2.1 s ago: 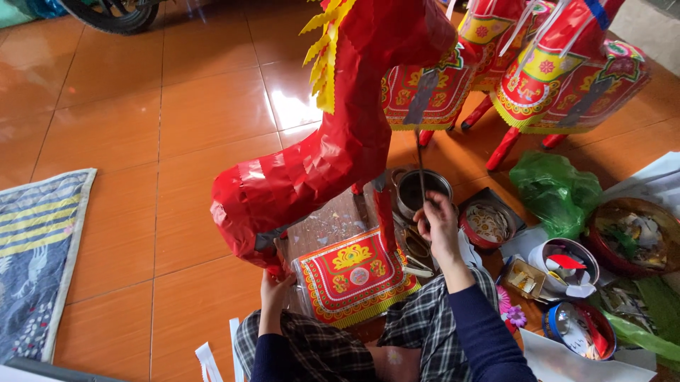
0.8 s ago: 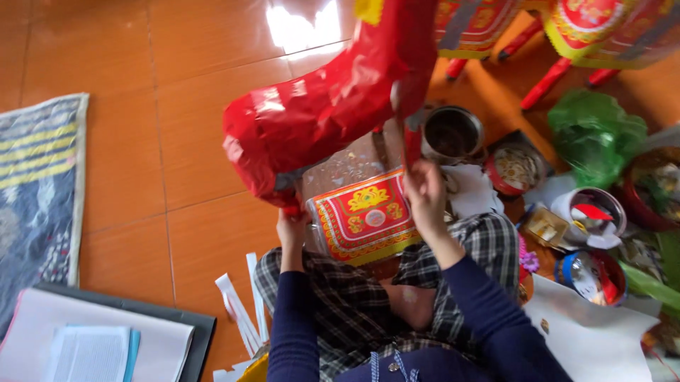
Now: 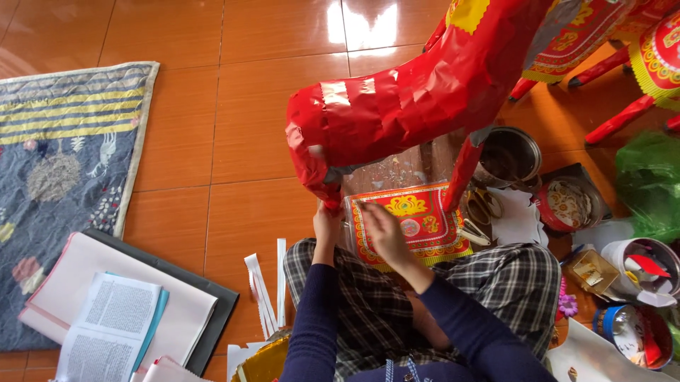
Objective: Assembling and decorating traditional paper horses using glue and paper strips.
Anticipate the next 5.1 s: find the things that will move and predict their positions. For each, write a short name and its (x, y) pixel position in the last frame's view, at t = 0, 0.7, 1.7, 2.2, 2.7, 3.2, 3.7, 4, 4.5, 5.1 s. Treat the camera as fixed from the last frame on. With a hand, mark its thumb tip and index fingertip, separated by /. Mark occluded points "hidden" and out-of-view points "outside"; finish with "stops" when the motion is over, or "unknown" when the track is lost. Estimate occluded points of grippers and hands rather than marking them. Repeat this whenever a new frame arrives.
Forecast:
red paper horse with yellow mane: (409, 101) (402, 104) (396, 108) (394, 108) (385, 116) (369, 137) stops
glue brush stick: (367, 210) hidden (440, 165) (488, 147) (511, 133) (501, 163) (501, 197) hidden hidden hidden
left hand: (345, 211)/(332, 200) (343, 210)/(331, 201) (344, 210)/(333, 204) (343, 210)/(332, 206) (346, 214)/(329, 206) (365, 228)/(357, 233) (379, 255)/(373, 225) (380, 253)/(373, 227) stops
right hand: (365, 215)/(357, 211) (393, 204)/(391, 197) (437, 212)/(429, 205) (472, 183)/(475, 179) (515, 171)/(517, 166) (520, 186)/(519, 185) (511, 224)/(507, 219) (448, 238)/(440, 229) (456, 262)/(442, 255) (465, 279)/(452, 267)

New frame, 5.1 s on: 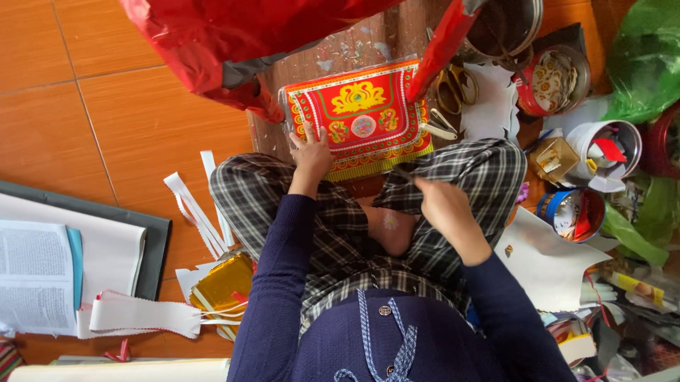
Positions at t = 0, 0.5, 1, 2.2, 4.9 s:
glue brush stick: hidden (385, 141) (501, 47) hidden (503, 72)
left hand: (337, 159)/(322, 130) (333, 157)/(322, 128) (332, 150)/(321, 128) (154, 297)/(146, 300) (373, 203)/(374, 196)
right hand: (428, 195)/(414, 180) (411, 168)/(400, 145) (510, 92)/(511, 74) (420, 136)/(424, 133) (646, 163)/(659, 166)

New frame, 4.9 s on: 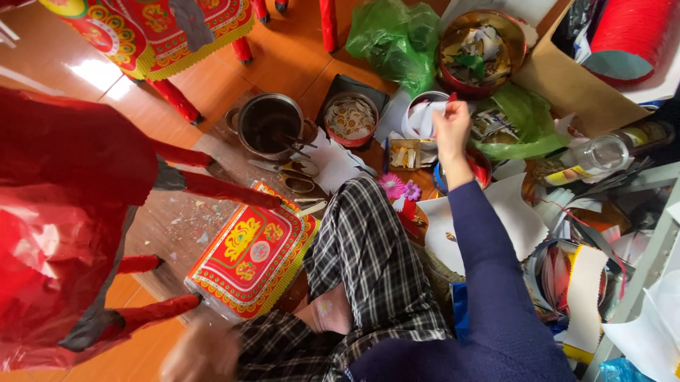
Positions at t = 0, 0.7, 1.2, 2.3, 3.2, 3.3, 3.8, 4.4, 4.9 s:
silver-grey paper cutout: (427, 117) (335, 247) (334, 253) (319, 259) (251, 312) (234, 313) (204, 333) (207, 321) (236, 294)
left hand: (248, 323)/(244, 318) (341, 271)/(334, 261) (337, 270)/(331, 261) (331, 273)/(333, 268) (248, 317)/(243, 312) (235, 322)/(228, 318) (212, 340)/(196, 332) (213, 332)/(201, 323) (239, 301)/(222, 288)
right hand: (433, 114)/(442, 109) (356, 267)/(352, 261) (336, 286)/(345, 283) (340, 261)/(338, 252) (462, 206)/(476, 206) (457, 222)/(469, 216) (458, 240)/(462, 237) outside (248, 301)/(241, 295)

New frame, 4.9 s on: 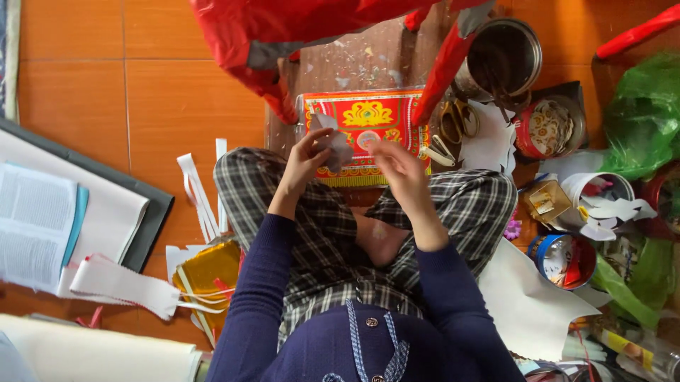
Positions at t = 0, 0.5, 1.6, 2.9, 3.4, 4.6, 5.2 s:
red and yellow patterned saddle paper: (368, 138) (368, 138) (368, 138) (386, 146) (372, 152) (338, 209) (356, 172)
silver-grey paper cutout: (331, 143) (370, 133) (377, 141) (383, 142) (371, 143) (339, 203) (354, 163)
left hand: (331, 151)/(331, 128) (358, 120)/(357, 106) (381, 136)/(380, 110) (350, 144)/(340, 137) (312, 144)/(315, 141) (277, 187)/(279, 175) (262, 146)/(269, 142)
right hand: (377, 164)/(374, 154) (376, 151)/(383, 145) (369, 178)/(366, 163) (361, 188)/(358, 177) (365, 175)/(367, 173) (408, 157)/(412, 158) (432, 124)/(433, 116)

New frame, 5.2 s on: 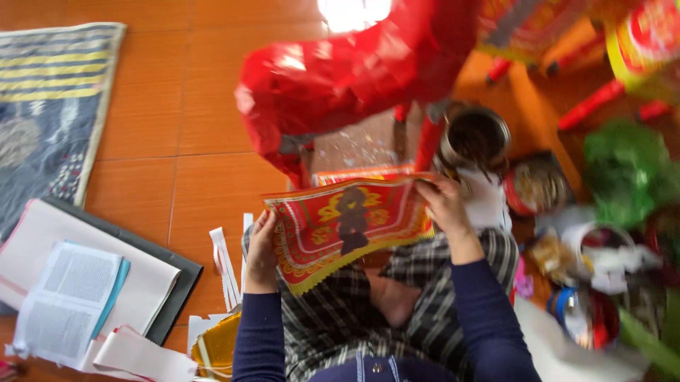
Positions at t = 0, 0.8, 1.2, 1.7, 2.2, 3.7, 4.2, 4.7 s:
red and yellow patterned saddle paper: (353, 225) (346, 149) (348, 148) (348, 138) stops
silver-grey paper cutout: (352, 220) (346, 149) (348, 150) (349, 140) (347, 141) (351, 150) (351, 149) (347, 145)
left hand: (277, 209)/(283, 206) (250, 123)/(247, 126) (254, 128)/(251, 132) (260, 128)/(255, 130) (260, 129)/(252, 129) (358, 77)/(337, 57) (357, 78)/(338, 58) (354, 74)/(334, 34)
right hand: (411, 185)/(410, 179) (426, 97)/(429, 121) (430, 96)/(434, 116) (429, 90)/(441, 104) (422, 87)/(434, 97) (424, 85)/(434, 89) (409, 98)/(481, 24) (465, 76)/(490, 42)

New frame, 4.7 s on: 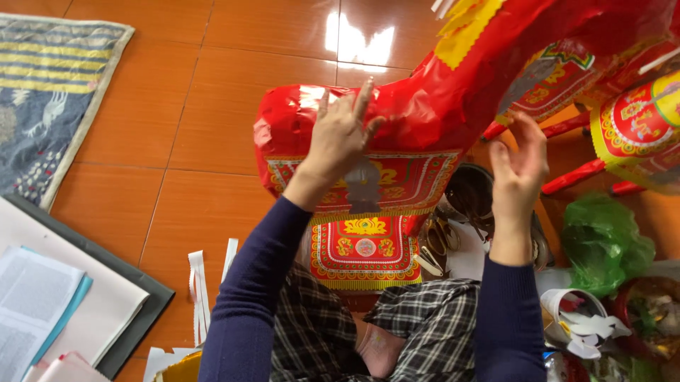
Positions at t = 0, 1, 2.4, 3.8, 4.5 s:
left hand: (384, 122)/(369, 82) (300, 185)/(277, 153) (286, 205)/(299, 208) (389, 151)/(367, 105) (393, 132)/(367, 99)
right hand: (493, 143)/(521, 116) (370, 156)/(360, 116) (436, 199)/(445, 182) (453, 164)/(459, 163) (454, 162)/(455, 163)

